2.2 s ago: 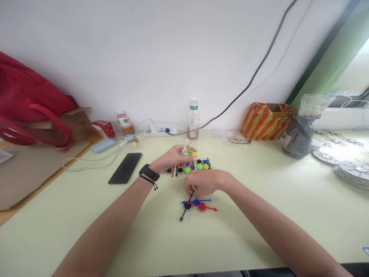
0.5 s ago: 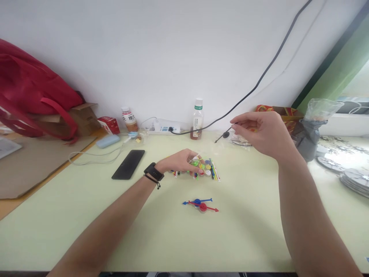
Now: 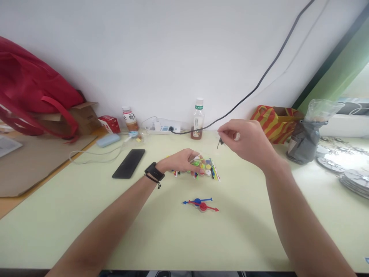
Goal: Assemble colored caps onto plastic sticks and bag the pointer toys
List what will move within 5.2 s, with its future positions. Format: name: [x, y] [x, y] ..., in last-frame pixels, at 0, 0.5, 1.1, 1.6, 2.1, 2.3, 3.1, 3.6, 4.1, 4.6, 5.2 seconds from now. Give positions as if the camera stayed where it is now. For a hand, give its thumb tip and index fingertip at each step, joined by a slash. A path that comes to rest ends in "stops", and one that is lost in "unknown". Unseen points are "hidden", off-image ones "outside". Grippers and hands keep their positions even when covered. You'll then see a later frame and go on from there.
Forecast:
black pointer toy: [221, 141] [212, 143] hidden hidden hidden hidden hidden hidden hidden hidden hidden
blue pointer toy: [197, 202] [197, 202] [197, 202] [197, 202] [198, 199] [200, 194] [205, 148] [195, 161] [190, 174] stops
red pointer toy: [203, 206] [203, 206] [203, 206] [203, 206] [203, 206] [203, 206] [203, 206] [203, 206] [203, 206] [204, 182] [206, 153]
clear plastic bag of pointer toys: [198, 163] [199, 163] [201, 163] [203, 163] [194, 172] [195, 177] stops
left hand: [206, 175]/[207, 169] [206, 173]/[206, 169] [207, 172]/[208, 167] [212, 170]/[214, 164] [203, 174]/[202, 175] [204, 179]/[205, 177] [203, 181]/[205, 178] [203, 181]/[204, 175] [203, 182]/[204, 175] stops
right hand: [225, 135]/[221, 139] [219, 134]/[217, 134] [215, 145]/[211, 147] [215, 142]/[211, 141] [211, 201]/[209, 210] [214, 193]/[209, 198] [212, 138]/[210, 143] [204, 154]/[204, 157] [195, 159]/[195, 164] [207, 210]/[200, 214] [213, 147]/[209, 152]

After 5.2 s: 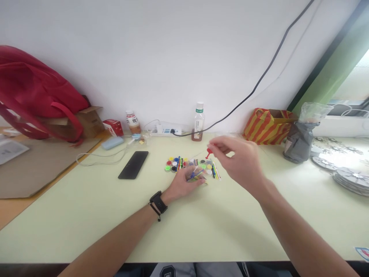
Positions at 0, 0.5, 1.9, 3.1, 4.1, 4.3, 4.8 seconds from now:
black pointer toy: hidden hidden [207, 195] [211, 202] [204, 198] [205, 197] [202, 199]
blue pointer toy: [193, 175] [193, 176] [198, 186] [204, 193] [197, 191] [199, 188] [196, 190]
red pointer toy: [209, 152] [198, 172] [205, 188] [210, 196] [203, 193] stops
clear plastic bag of pointer toys: [197, 175] [197, 175] [203, 191] [206, 198] [200, 193] [201, 192] [198, 195]
left hand: [207, 182]/[206, 173] [207, 183]/[206, 174] [202, 174]/[201, 176] [208, 186]/[207, 180] [201, 179]/[198, 174] [198, 182]/[199, 173] [197, 178]/[196, 173]
right hand: [215, 147]/[211, 151] [201, 159]/[203, 158] [206, 181]/[204, 177] [213, 190]/[211, 189] [210, 182]/[212, 184] [208, 179]/[212, 179] [205, 183]/[210, 162]

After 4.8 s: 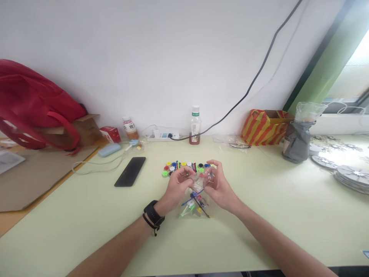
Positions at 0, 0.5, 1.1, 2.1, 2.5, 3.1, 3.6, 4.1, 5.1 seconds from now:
black pointer toy: [200, 205] [205, 207] [204, 210] [208, 205] [207, 202] [206, 200] [204, 198] [205, 193] [205, 188]
blue pointer toy: [194, 195] [198, 198] [196, 198] [199, 196] [198, 192] [197, 191] [196, 188] [196, 184] [197, 179]
red pointer toy: [199, 199] [204, 200] [201, 203] [205, 199] [203, 196] [203, 194] [202, 191] [202, 186] [202, 181]
clear plastic bag of pointer toys: [195, 201] [200, 203] [199, 205] [203, 202] [201, 195] [200, 194] [199, 191] [200, 186] [200, 183]
left hand: [194, 183]/[194, 178] [195, 185]/[196, 180] [195, 191]/[197, 185] [199, 178]/[198, 176] [193, 175]/[195, 172] [196, 175]/[195, 170] [193, 174]/[193, 171] [190, 171]/[193, 170] [191, 170]/[192, 170]
right hand: [202, 188]/[207, 166] [204, 188]/[206, 167] [204, 180]/[204, 170] [204, 176]/[204, 178] [211, 173]/[207, 172] [207, 175]/[203, 172] [208, 174]/[205, 172] [211, 171]/[206, 171] [212, 171]/[207, 169]

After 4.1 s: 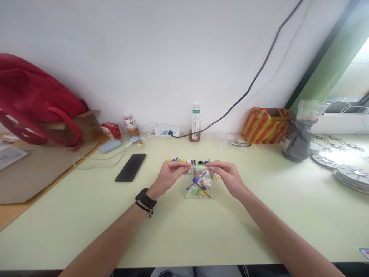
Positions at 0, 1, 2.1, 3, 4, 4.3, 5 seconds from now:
black pointer toy: [204, 189] [204, 184] [202, 193] [204, 186] [204, 196] [204, 202] [209, 207]
blue pointer toy: [195, 180] [196, 176] [195, 182] [196, 179] [196, 185] [195, 190] [200, 194]
red pointer toy: [201, 182] [202, 177] [201, 186] [202, 181] [202, 189] [202, 194] [207, 199]
clear plastic bag of pointer toys: [199, 182] [199, 180] [198, 187] [200, 184] [199, 191] [198, 197] [203, 203]
left hand: [189, 168]/[192, 167] [190, 167]/[191, 167] [192, 172]/[190, 173] [192, 175]/[192, 173] [197, 178]/[198, 176] [198, 182]/[198, 184] [198, 184]/[198, 185]
right hand: [210, 168]/[206, 168] [211, 168]/[206, 166] [205, 173]/[207, 175] [209, 171]/[205, 172] [201, 177]/[200, 182] [202, 180]/[202, 187] [210, 183]/[213, 193]

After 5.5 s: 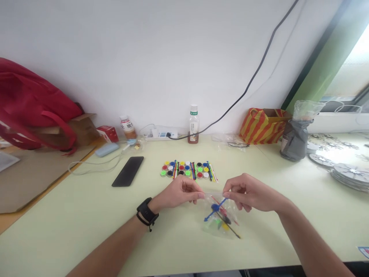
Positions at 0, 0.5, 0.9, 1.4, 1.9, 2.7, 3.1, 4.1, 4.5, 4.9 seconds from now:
clear plastic bag of pointer toys: [221, 215] [241, 185] [256, 163] stops
white round cap: [206, 175] [206, 175] [206, 175] [206, 174] [203, 191] [201, 183] [206, 184] stops
white plastic arrow stick: [214, 172] [214, 172] [214, 172] [215, 175] [218, 166] [198, 188] [205, 188] stops
left hand: [205, 197]/[203, 200] [198, 184]/[201, 182] [199, 187]/[204, 175] [209, 202]/[209, 176] [204, 194]/[205, 193] [205, 189]/[204, 182] [205, 192]/[205, 187] [203, 187]/[203, 181] stops
right hand: [224, 195]/[229, 203] [247, 162]/[250, 164] [219, 177]/[221, 181] [219, 179]/[219, 181] [220, 170]/[223, 175] [208, 186]/[207, 189] [210, 183]/[209, 183] [216, 182]/[221, 199] [208, 187]/[209, 184] [212, 185]/[208, 176]

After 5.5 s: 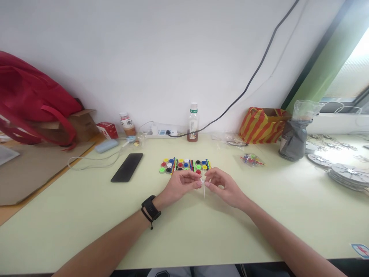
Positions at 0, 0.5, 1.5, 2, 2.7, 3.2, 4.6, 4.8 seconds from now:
white round cap: [203, 178] [205, 175] [234, 166] [242, 164] [243, 166] [245, 170] stops
white plastic arrow stick: [204, 186] [206, 178] [232, 166] [239, 163] [242, 166] [246, 169] stops
red round cap: [198, 172] [198, 172] [200, 182] [200, 185] [201, 187] [200, 189] [198, 178] [200, 179]
red plastic arrow stick: [212, 170] [212, 170] [212, 170] [212, 170] [212, 170] [213, 172] [212, 176] [210, 184]
left hand: [203, 185]/[202, 179] [204, 186]/[203, 178] [199, 186]/[205, 183] [200, 187]/[204, 188] [202, 191]/[204, 189] [204, 194]/[205, 193] [204, 187]/[202, 178] [206, 191]/[204, 179]

